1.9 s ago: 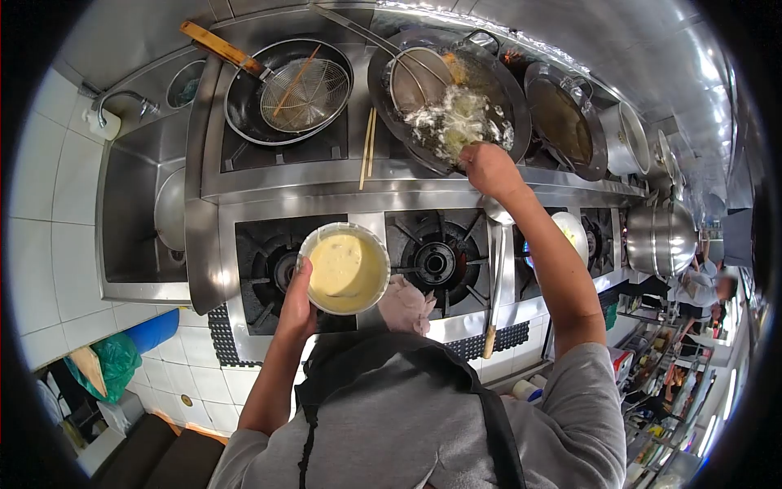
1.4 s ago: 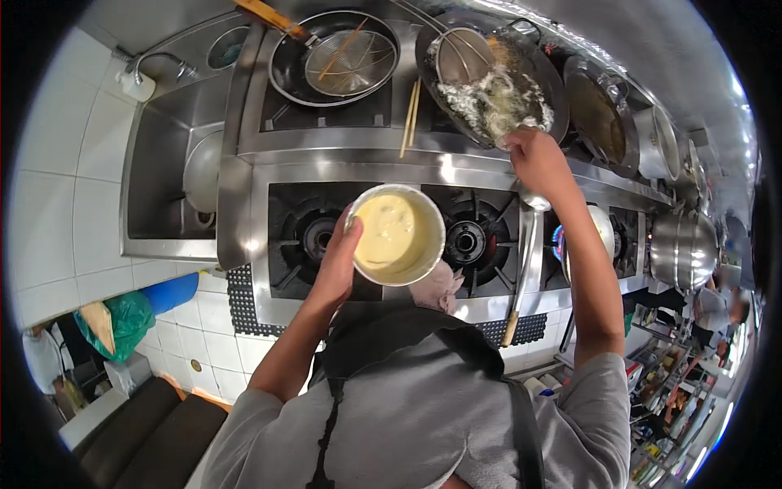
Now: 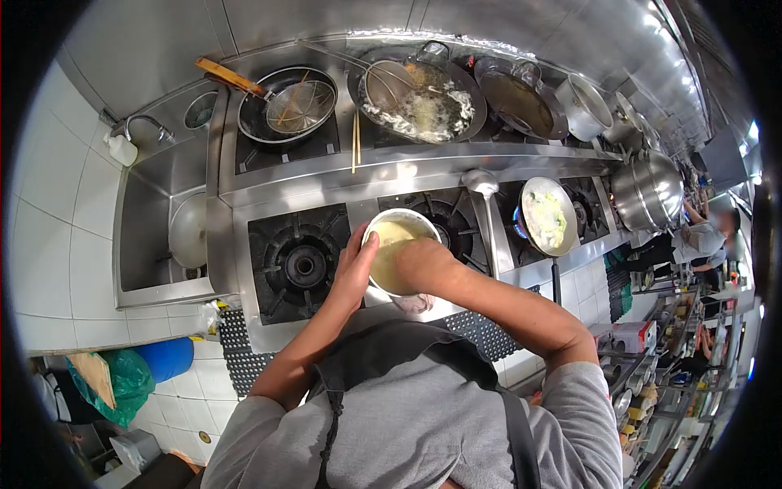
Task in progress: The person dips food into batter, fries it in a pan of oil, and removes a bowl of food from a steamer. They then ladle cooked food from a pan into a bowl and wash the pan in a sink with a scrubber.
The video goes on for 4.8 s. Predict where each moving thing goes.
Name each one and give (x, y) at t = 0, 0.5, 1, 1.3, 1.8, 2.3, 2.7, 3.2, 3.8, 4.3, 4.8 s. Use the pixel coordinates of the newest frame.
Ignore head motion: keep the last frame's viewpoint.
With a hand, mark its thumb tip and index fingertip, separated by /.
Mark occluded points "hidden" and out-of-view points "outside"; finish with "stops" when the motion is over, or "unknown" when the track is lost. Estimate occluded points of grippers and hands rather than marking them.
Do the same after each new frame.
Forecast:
metal batter bowl: (401, 249) (421, 216) (449, 181) (451, 161) (440, 172) (418, 207) (418, 208) (417, 209) (431, 218) stops
battered shrimp: hidden (425, 200) (471, 125) (465, 75) (442, 91) (441, 106) (441, 113) stops
left hand: (370, 233)/(369, 224) (389, 195)/(397, 197) (423, 158)/(432, 168) (422, 139)/(433, 152) (414, 153)/(421, 158) (391, 188)/(396, 192) unknown
right hand: (407, 270)/(410, 267) (461, 197)/(456, 188) (506, 111)/(497, 107) (491, 57)/(485, 52) (460, 90)/(459, 87) (462, 118)/(462, 117) (467, 134)/(467, 135) (464, 139)/(457, 135) (425, 240)/(433, 240) (420, 242)/(418, 227) (428, 240)/(428, 232)

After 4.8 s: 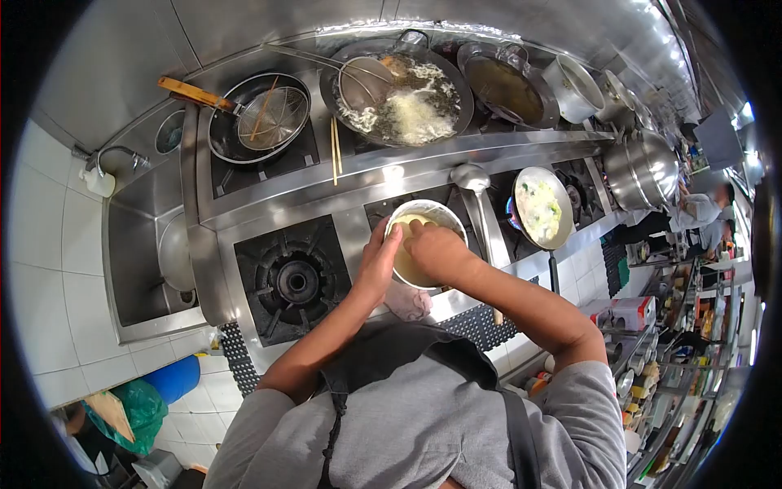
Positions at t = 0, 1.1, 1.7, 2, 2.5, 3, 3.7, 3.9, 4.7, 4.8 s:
metal batter bowl: (425, 241) (457, 166) (451, 160) (438, 206) (419, 218) (411, 223) (424, 270) (427, 273) stops
battered shrimp: hidden (477, 106) (437, 56) (437, 81) (441, 92) stops
left hand: (395, 226)/(398, 218) (424, 144)/(440, 159) (419, 145)/(429, 154) (407, 192)/(413, 195) (389, 204)/(396, 207) (379, 211)/(387, 213) (409, 265)/(402, 254) (411, 266)/(405, 255) (260, 126)/(248, 129) (257, 123)/(248, 127)
right hand: (420, 255)/(419, 247) (500, 87)/(496, 80) (455, 45)/(454, 41) (461, 79)/(458, 77) (464, 98)/(463, 97) (471, 110)/(469, 112) (437, 281)/(435, 277) (429, 294)/(427, 287) (421, 295)/(424, 279) (420, 295)/(424, 278)

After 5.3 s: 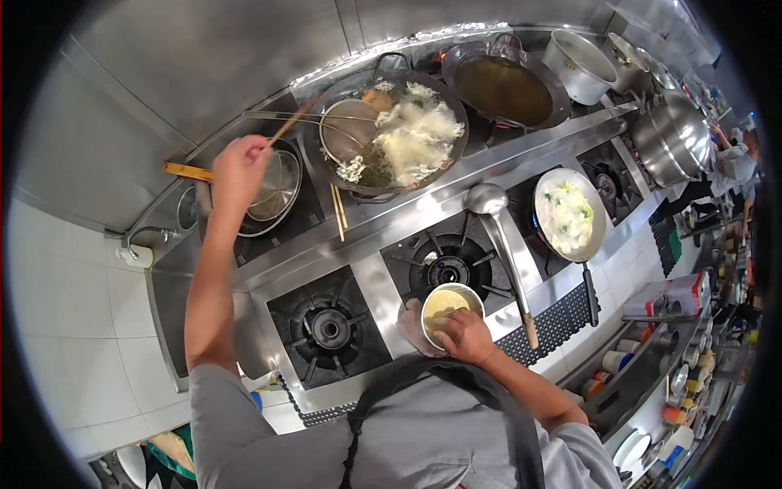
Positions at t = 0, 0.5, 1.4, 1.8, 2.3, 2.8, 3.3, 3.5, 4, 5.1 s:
brown wooden chopstick: (288, 126) (398, 147) (405, 118) (397, 119) hidden hidden hidden hidden (377, 119) (255, 216)
left hand: (269, 151)/(265, 145) (384, 142)/(378, 143) (390, 120)/(383, 114) (385, 111)/(377, 106) (379, 106)/(373, 100) (382, 108)/(374, 107) (396, 105)/(387, 99) (380, 110)/(372, 108) (366, 133)/(357, 128) (435, 318)/(423, 320)

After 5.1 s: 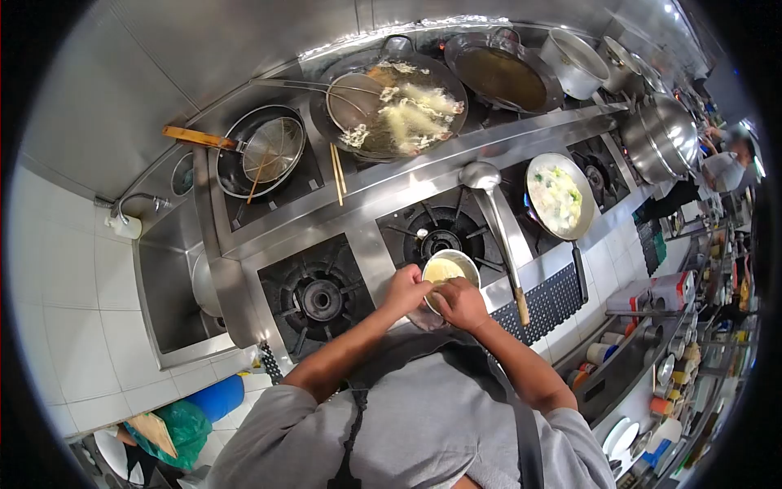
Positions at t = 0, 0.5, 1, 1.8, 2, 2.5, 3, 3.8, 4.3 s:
metal batter bowl: (450, 280) (448, 270) (431, 118) (318, 85) (314, 86) (319, 87) (320, 90) (371, 85) (358, 84)
left hand: (432, 284)/(419, 285) (419, 271)/(408, 272) (393, 125)/(380, 132) (295, 92)/(286, 99) (290, 95)/(280, 102) (294, 96)/(284, 102) (296, 98)/(286, 105) (348, 86)/(339, 90) (331, 87)/(323, 91)
right hand: (437, 297)/(439, 291) (443, 292)/(441, 268) (422, 148)/(418, 124) (397, 86)/(392, 84) (395, 76)/(388, 73) (395, 84)/(387, 84) (399, 87)/(394, 87) (410, 76)/(396, 69) (416, 79)/(409, 77)

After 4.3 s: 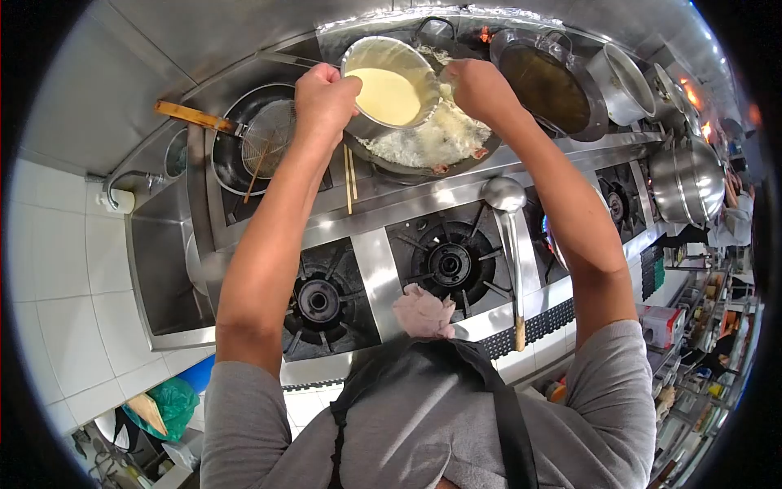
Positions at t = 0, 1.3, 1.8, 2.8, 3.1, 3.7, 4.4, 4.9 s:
metal batter bowl: (389, 84) (394, 77) (392, 79) (386, 75) (374, 76) (349, 83) (331, 88) (342, 113)
left hand: (353, 83)/(342, 89) (361, 76)/(349, 79) (360, 76)/(347, 80) (354, 72)/(342, 74) (341, 76)/(325, 79) (308, 89)/(292, 95) (285, 100)/(272, 105) (291, 126)/(278, 133)
right hand: (461, 86)/(451, 80) (472, 68)/(466, 64) (471, 73)/(472, 74) (474, 67)/(459, 54) (472, 45)/(462, 29) (430, 117)/(427, 108) (450, 103)/(450, 101) (462, 78)/(461, 67)

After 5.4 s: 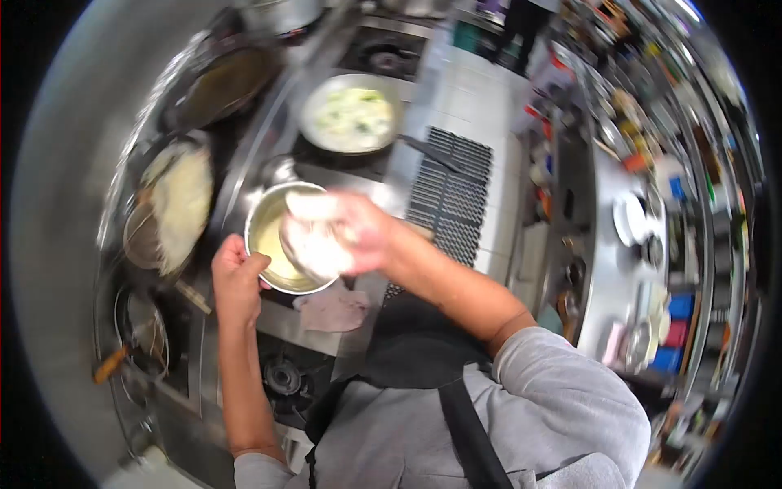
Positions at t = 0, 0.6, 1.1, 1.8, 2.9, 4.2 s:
metal batter bowl: (293, 238) (524, 307) hidden hidden hidden hidden
chrome faucet handle: hidden hidden hidden hidden outside (141, 447)
left hand: (266, 256)/(252, 258) (512, 302)/(512, 299) (557, 326)/(557, 323) (527, 380)/(538, 382) outside (148, 432)/(146, 435)
right hand: (304, 195)/(294, 234) (587, 361)/(575, 369) (571, 418)/(567, 427) (559, 391)/(558, 404) outside (159, 453)/(165, 456)

